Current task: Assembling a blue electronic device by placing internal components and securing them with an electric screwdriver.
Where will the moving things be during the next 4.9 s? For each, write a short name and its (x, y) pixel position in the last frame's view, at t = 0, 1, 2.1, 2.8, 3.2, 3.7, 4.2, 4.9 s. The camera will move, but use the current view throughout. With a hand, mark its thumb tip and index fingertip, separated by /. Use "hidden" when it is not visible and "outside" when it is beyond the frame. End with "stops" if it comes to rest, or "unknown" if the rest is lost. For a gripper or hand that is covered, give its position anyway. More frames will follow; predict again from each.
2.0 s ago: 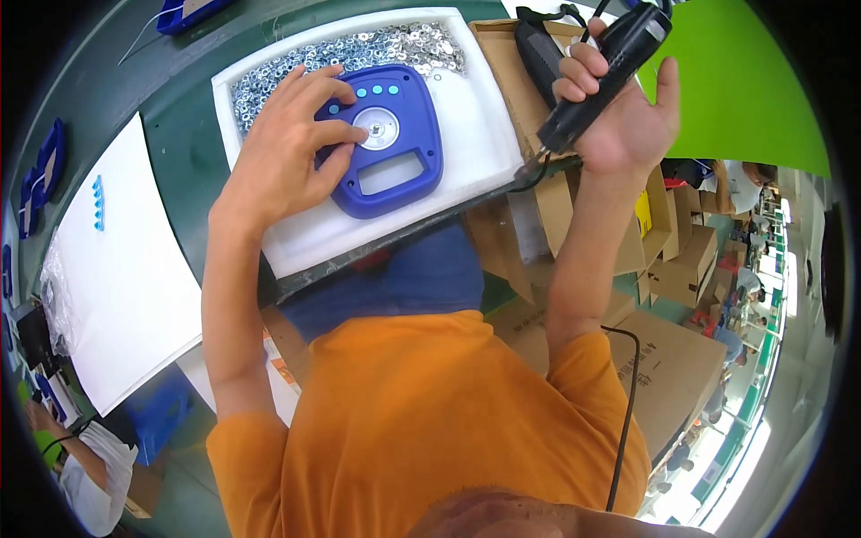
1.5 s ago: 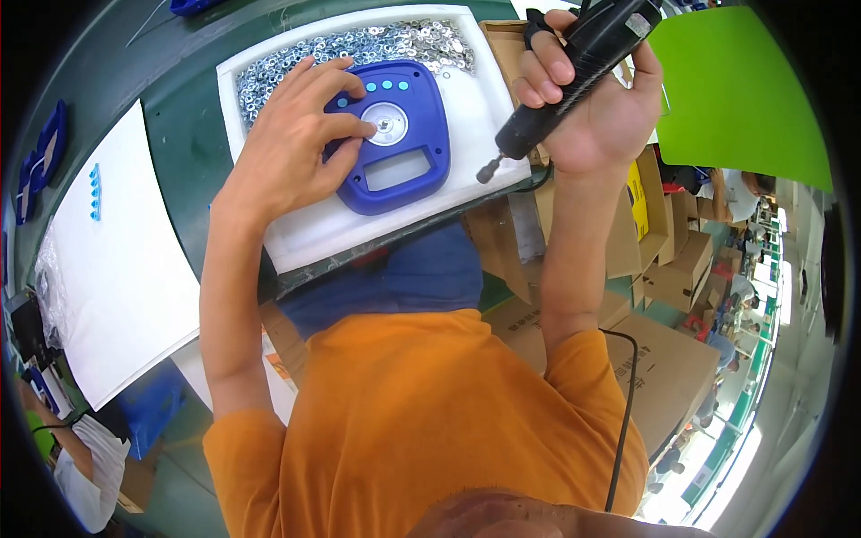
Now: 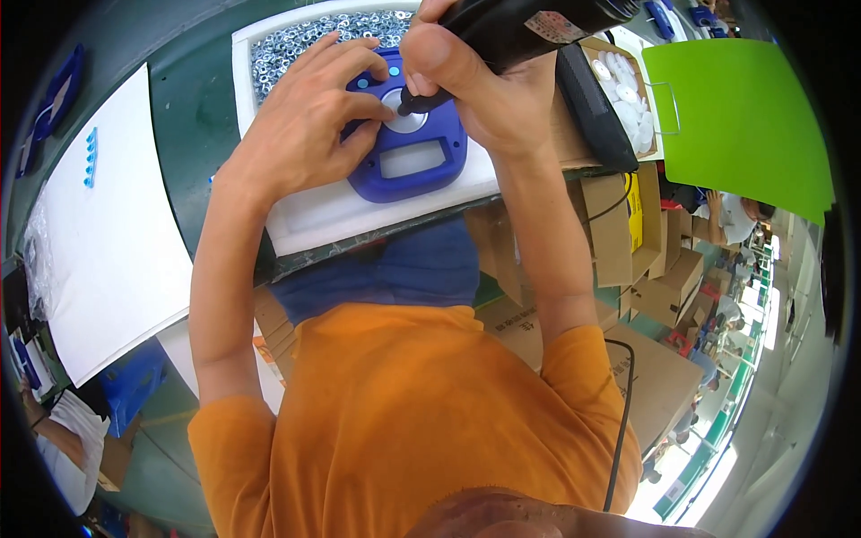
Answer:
black electric screwdriver: (504, 34) (607, 71) (604, 79) (542, 37) (554, 25) (566, 51) stops
blue device housing: (405, 124) (402, 129) (401, 123) (392, 122) (384, 115) (207, 115) (129, 201) (125, 204)
blue device housing: outside outside outside outside outside outside outside (353, 35)
left hand: (363, 119)/(379, 113) (357, 122)/(376, 115) (357, 117)/(377, 112) (277, 70)/(284, 39) (381, 194)/(380, 168) (218, 209)/(209, 196) (144, 265)/(130, 250) (321, 63)/outside
right hand: (401, 41)/(439, 4) (417, 51)/outside (632, 3)/(615, 13) (502, 28)/(522, 35) (501, 23)/(519, 26) outside outside (479, 45)/outside

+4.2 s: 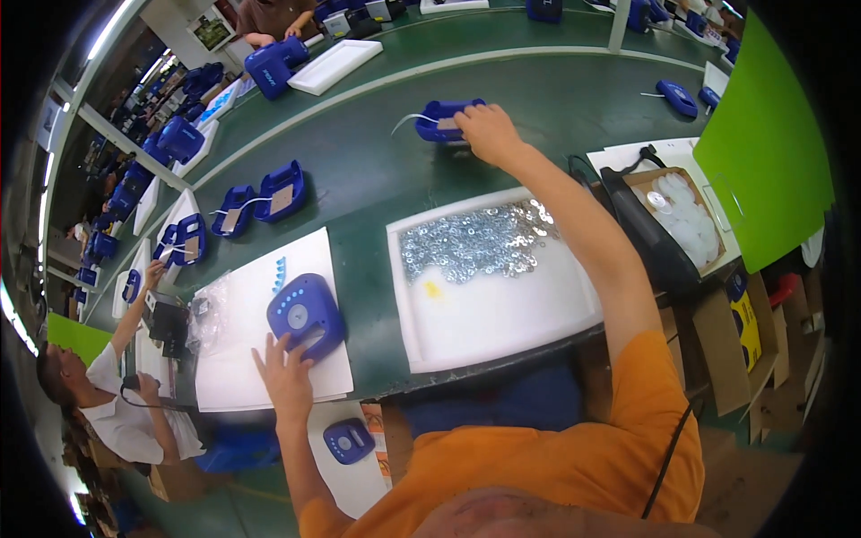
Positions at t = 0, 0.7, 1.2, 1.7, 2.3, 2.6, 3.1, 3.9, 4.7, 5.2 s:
blue device housing: (451, 121) (447, 243) (493, 265) (498, 286) stops
left hand: (307, 362)/(299, 348) (430, 260)/(390, 208) (418, 245)/(403, 223) (420, 258)/(422, 253) (412, 263)/(416, 261) (423, 257)/(424, 256) (465, 248)/(463, 242) (459, 252)/(458, 248) (473, 265)/(473, 260) (489, 284)/(495, 278)
right hand: (465, 133)/(462, 128) (510, 236)/(511, 196) (534, 255)/(535, 242) (552, 245)/(559, 245) (647, 196)/(652, 190) (649, 195)/(653, 191) (513, 262)/(514, 253) (546, 238)/(549, 236) (506, 288)/(511, 283) (522, 278)/(526, 274)

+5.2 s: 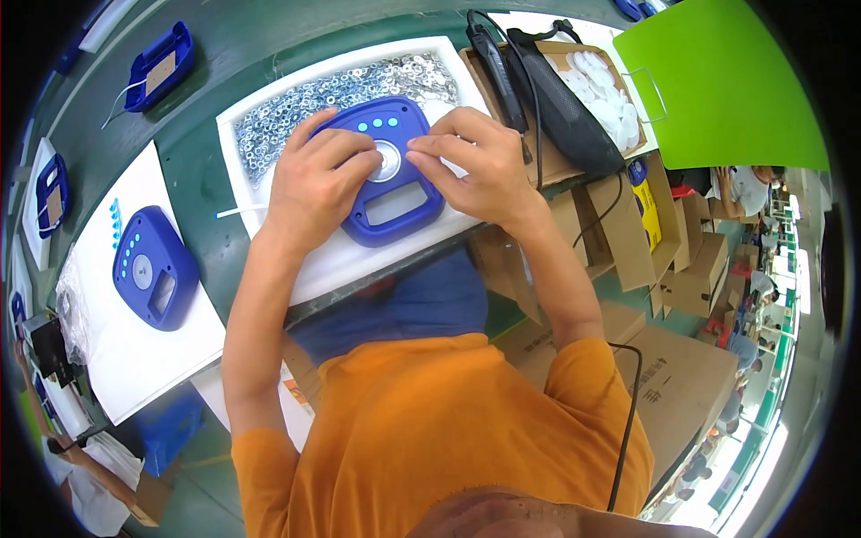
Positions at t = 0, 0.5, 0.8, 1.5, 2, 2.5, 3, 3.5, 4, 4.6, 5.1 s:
black electric screwdriver: (498, 78) (498, 78) (498, 78) (498, 78) (498, 78) (498, 78) (498, 78) (496, 63) (580, 101) (437, 84) (417, 69)
left hand: (366, 167)/(374, 158) (331, 168)/(357, 153) (333, 180)/(365, 171) (333, 181)/(361, 172) (327, 185)/(360, 168) (327, 186)/(359, 169) (334, 182)/(359, 171) (337, 177)/(368, 170) (336, 170)/(366, 163) stops
right hand: (413, 155)/(419, 149) (407, 179)/(399, 161) (408, 173)/(397, 157) (397, 193)/(394, 171) (392, 217)/(396, 190) (391, 216)/(397, 189) (398, 207)/(398, 177) (488, 82)/(513, 69) (586, 61)/(585, 38) (362, 81)/(388, 74) (338, 102)/(361, 81)

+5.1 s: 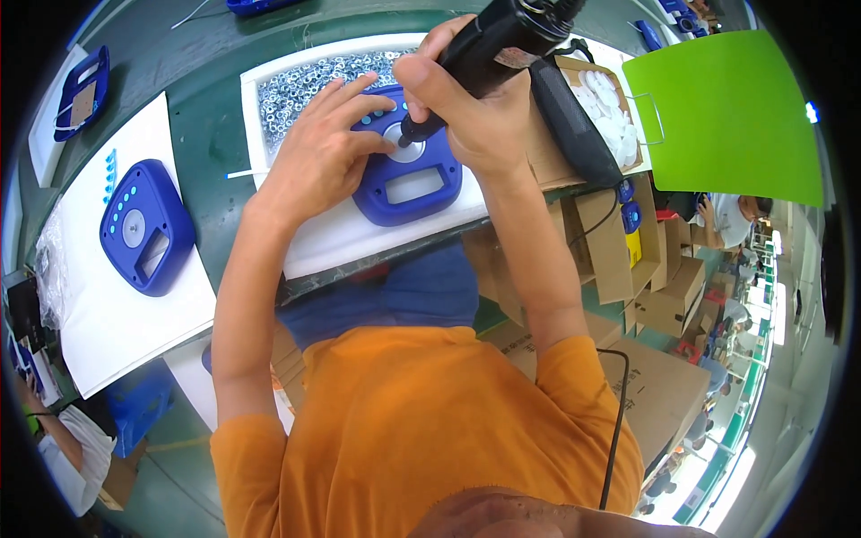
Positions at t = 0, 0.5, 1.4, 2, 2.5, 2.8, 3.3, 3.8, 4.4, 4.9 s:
black electric screwdriver: (482, 59) (480, 59) (508, 52) (521, 66) stops
blue device housing: (405, 153) (412, 156) (425, 150) outside outside stops
blue device housing: (262, 4) (262, 4) (262, 4) (262, 4) outside outside (410, 109) (401, 119) (395, 152) (395, 152)
white plastic disc: (404, 141) (414, 143) (441, 143) outside outside stops
left hand: (358, 148)/(385, 147) (356, 149)/(384, 147) (385, 223)/(379, 204) outside (275, 1)/outside outside (247, 61)/(304, 64) (283, 121)/(297, 134) (286, 127)/(289, 124) (313, 88)/(309, 87)
right hand: (393, 73)/(417, 59) (394, 70)/(408, 59) (494, 57)/(514, 58) (463, 121)/(469, 118) (444, 126)/(448, 124) (449, 128)/(455, 122) (467, 111)/(466, 79) (455, 108)/(449, 111) (504, 97)/(499, 105) (573, 90)/(574, 78)

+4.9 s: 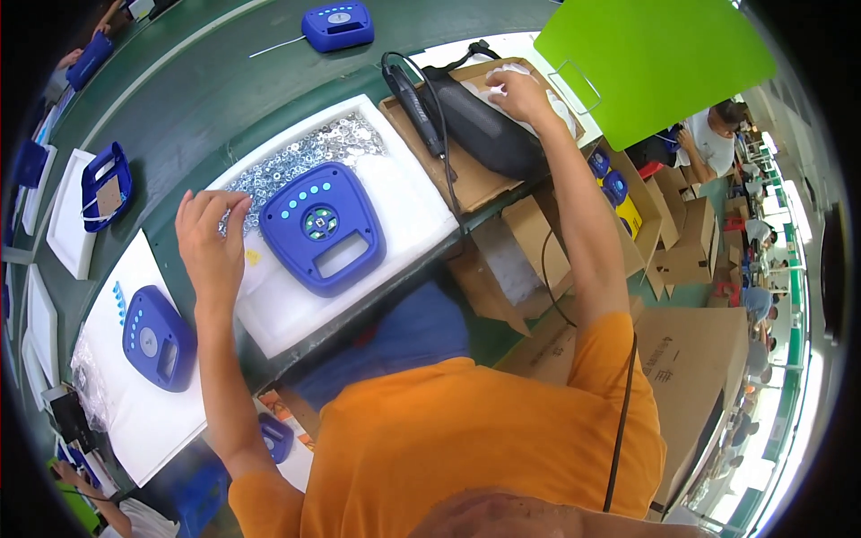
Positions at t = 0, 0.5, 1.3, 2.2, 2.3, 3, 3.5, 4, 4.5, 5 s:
white plastic disc: (499, 86) (498, 80) hidden (390, 166) (349, 205) (322, 221) stops
left hand: (243, 199)/(240, 199) (256, 194)/(253, 192) (257, 196)/(254, 192) (261, 197)/(258, 192) (262, 198)/(258, 193) (264, 201)/(260, 195) (267, 203)/(264, 197) (295, 213)/(292, 205) (316, 222)/(313, 214) (322, 235)/(318, 227)
right hand: (493, 92)/(490, 80) (492, 87)/(491, 67) (433, 126)/(425, 119) (401, 154)/(415, 153) (362, 188)/(374, 185) (381, 142)/(382, 137) (368, 150)/(368, 146) (338, 203)/(341, 196) (341, 218)/(345, 213) (350, 214)/(355, 208)

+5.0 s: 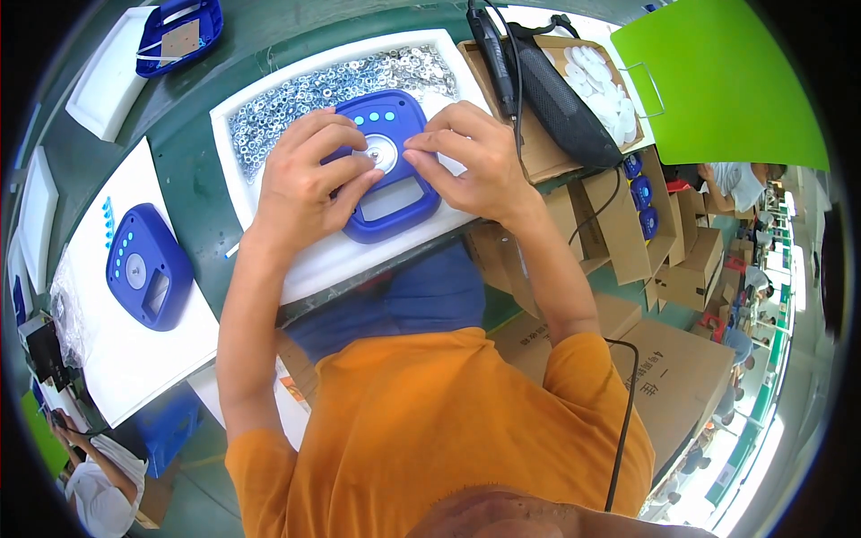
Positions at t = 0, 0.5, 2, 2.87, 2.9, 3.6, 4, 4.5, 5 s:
black electric screwdriver: (494, 62) (494, 62) (494, 62) (492, 45) (493, 44) (590, 87) (476, 75) (433, 76) (416, 65)
left hand: (369, 171)/(367, 161) (364, 179)/(359, 153) (366, 192)/(359, 159) (367, 186)/(359, 168) (368, 186)/(360, 168) (368, 177)/(358, 162) stops
right hand: (409, 154)/(417, 149) (393, 214)/(392, 187) (389, 224)/(412, 203) (483, 62)/(507, 45) (481, 63)/(506, 46) (587, 58)/(583, 32) (386, 69)/(413, 52) (341, 124)/(357, 83) (328, 102)/(346, 95)

